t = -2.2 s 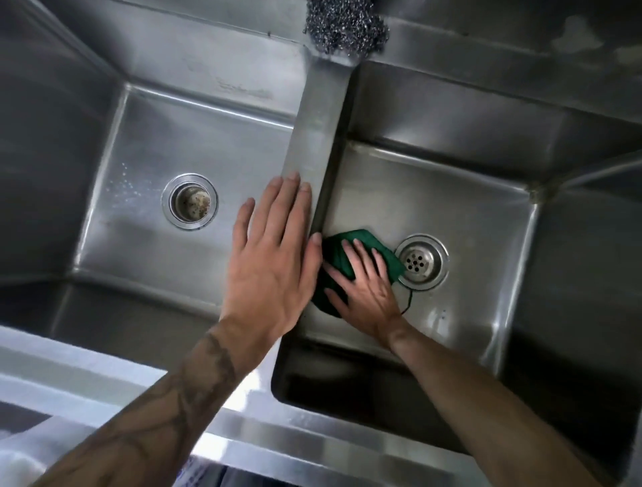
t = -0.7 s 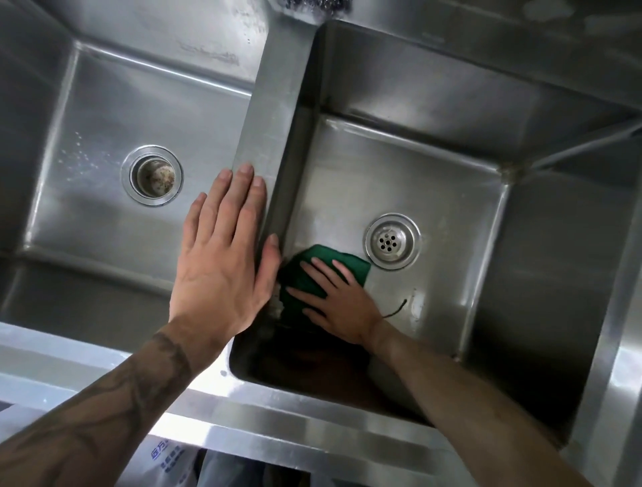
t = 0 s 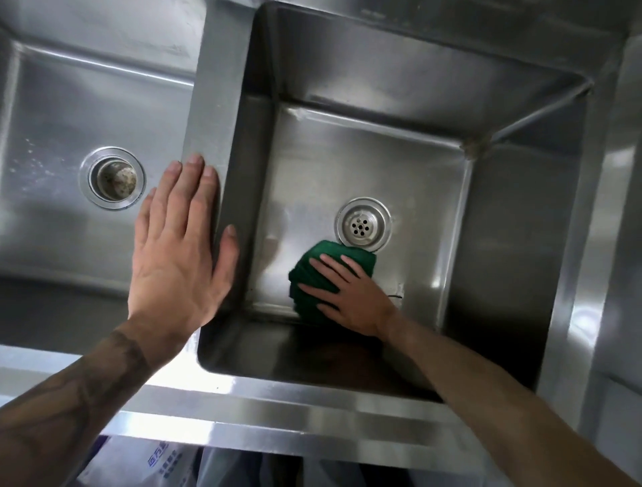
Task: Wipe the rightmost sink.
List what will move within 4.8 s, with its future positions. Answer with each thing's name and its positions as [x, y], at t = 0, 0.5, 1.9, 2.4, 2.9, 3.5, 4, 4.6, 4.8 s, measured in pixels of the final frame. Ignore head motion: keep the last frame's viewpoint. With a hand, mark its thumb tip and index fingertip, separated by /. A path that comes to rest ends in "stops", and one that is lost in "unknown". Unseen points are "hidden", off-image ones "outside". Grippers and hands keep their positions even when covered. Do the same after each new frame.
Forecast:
green cleaning cloth: [329, 279] [373, 287] [422, 230] [427, 187] [414, 175] [294, 145] [272, 107] [269, 118] [257, 109]
right hand: [322, 301]/[306, 279] [357, 304]/[347, 277] [401, 219]/[421, 200] [411, 172]/[437, 154] [409, 159]/[420, 146] [277, 136]/[284, 111] [264, 82]/[281, 66] [266, 80]/[276, 79] [259, 83]/[267, 66]

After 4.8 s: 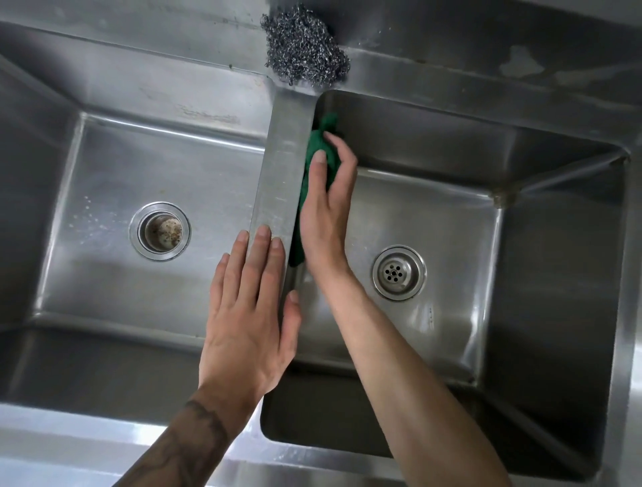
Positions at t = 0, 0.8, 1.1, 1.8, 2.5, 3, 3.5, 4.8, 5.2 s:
green cleaning cloth: [314, 181] [306, 238] [302, 251] [297, 288] [300, 405] [334, 398] [366, 409] [449, 425] [454, 419]
left hand: [285, 289]/[267, 242] [284, 289]/[269, 240] [284, 288]/[268, 241] [283, 286]/[269, 238] [286, 286]/[271, 236] [296, 345]/[269, 296] [312, 410]/[287, 359] [378, 421]/[350, 385] [379, 424]/[350, 387]
right hand: [319, 160]/[324, 142] [304, 229]/[309, 216] [299, 260]/[301, 239] [291, 297]/[301, 278] [300, 405]/[284, 390] [330, 403]/[313, 373] [368, 411]/[351, 391] [453, 424]/[431, 406] [459, 409]/[441, 393]

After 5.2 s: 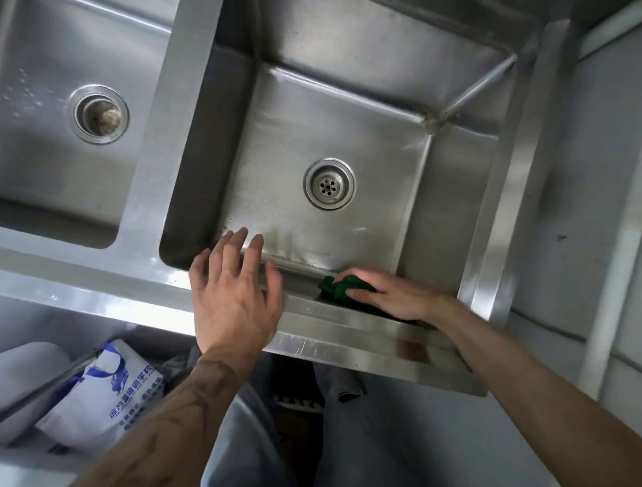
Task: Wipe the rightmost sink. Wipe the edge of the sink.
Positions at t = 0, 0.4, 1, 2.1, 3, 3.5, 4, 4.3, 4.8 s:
green cleaning cloth: [351, 293] [353, 286] [367, 296] [410, 259] [428, 266] [450, 229] [457, 210] [446, 207] [461, 183]
left hand: [267, 263]/[252, 241] [265, 262]/[251, 240] [272, 268]/[257, 247] [422, 245]/[391, 248] [434, 242]/[426, 252] [452, 217]/[451, 223] [459, 200]/[453, 197] [449, 189]/[443, 197] [461, 162]/[457, 172]
right hand: [354, 284]/[344, 275] [353, 283]/[353, 280] [360, 291]/[355, 287] [476, 291]/[504, 271] [488, 266]/[518, 246] [486, 266]/[518, 245] [487, 266]/[516, 245] stops

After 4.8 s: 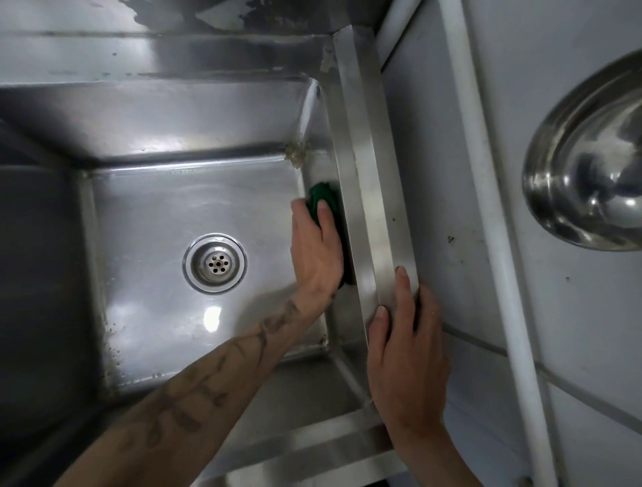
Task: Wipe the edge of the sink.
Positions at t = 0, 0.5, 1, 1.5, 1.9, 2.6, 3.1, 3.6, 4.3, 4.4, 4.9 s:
green cleaning cloth: [329, 223] [323, 190] [319, 151] [317, 152] [320, 133] [372, 85] [372, 76] [388, 195] [378, 242] [397, 301] [408, 352]
left hand: [318, 203]/[321, 213] [311, 167]/[313, 178] [306, 128]/[310, 144] [302, 129]/[306, 146] [310, 105]/[318, 121] [386, 83]/[393, 59] [390, 78]/[395, 49] [410, 208]/[424, 173] [423, 263]/[428, 224] [432, 334]/[445, 294] [429, 386]/[451, 353]
right hand: [385, 311]/[401, 274] [383, 311]/[401, 272] [382, 312]/[400, 274] [378, 311]/[395, 274] [381, 312]/[396, 276] [378, 313]/[392, 277] [380, 309]/[401, 274] [402, 325]/[423, 304] [433, 397]/[424, 378] [434, 400]/[428, 382] [450, 413]/[454, 385]

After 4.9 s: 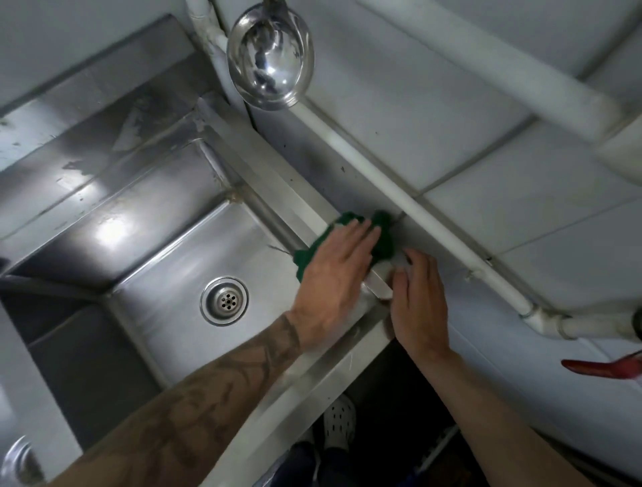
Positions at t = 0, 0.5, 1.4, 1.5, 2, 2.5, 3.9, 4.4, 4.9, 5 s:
green cleaning cloth: [343, 246] [376, 306] [353, 316] [328, 331] [335, 328] [319, 339] [246, 418] [226, 432] [186, 467] [214, 445]
left hand: [366, 256]/[373, 230] [328, 334]/[322, 302] [265, 393]/[258, 364] [263, 393]/[257, 365] [262, 393]/[257, 369] [260, 392]/[256, 372] outside/[159, 462] outside/[157, 470] outside/[162, 462] outside/[164, 459]
right hand: [403, 269]/[399, 252] [369, 300]/[361, 275] [356, 309]/[348, 279] [325, 345]/[317, 309] [336, 338]/[326, 307] [312, 358]/[309, 327] [250, 432]/[242, 399] [236, 448]/[226, 416] outside/[183, 462] [219, 463]/[213, 429]

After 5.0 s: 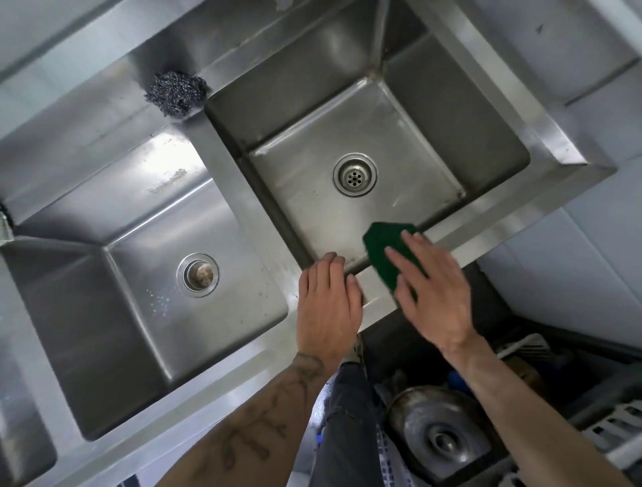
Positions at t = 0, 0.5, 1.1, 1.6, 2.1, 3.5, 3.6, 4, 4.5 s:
green cleaning cloth: [395, 256] [327, 306] [280, 284] [242, 220] [222, 181] [222, 195] [226, 199] [228, 206] [284, 290]
left hand: [345, 276]/[342, 265] [253, 327]/[246, 317] [246, 350]/[241, 342] [241, 348]/[238, 340] stops
right hand: [401, 269]/[394, 246] [323, 316]/[325, 289] [260, 282]/[261, 251] [224, 226]/[224, 197] [200, 179]/[205, 153] [207, 203]/[204, 172] [210, 207]/[207, 176] [218, 219]/[213, 187] [274, 304]/[270, 270]

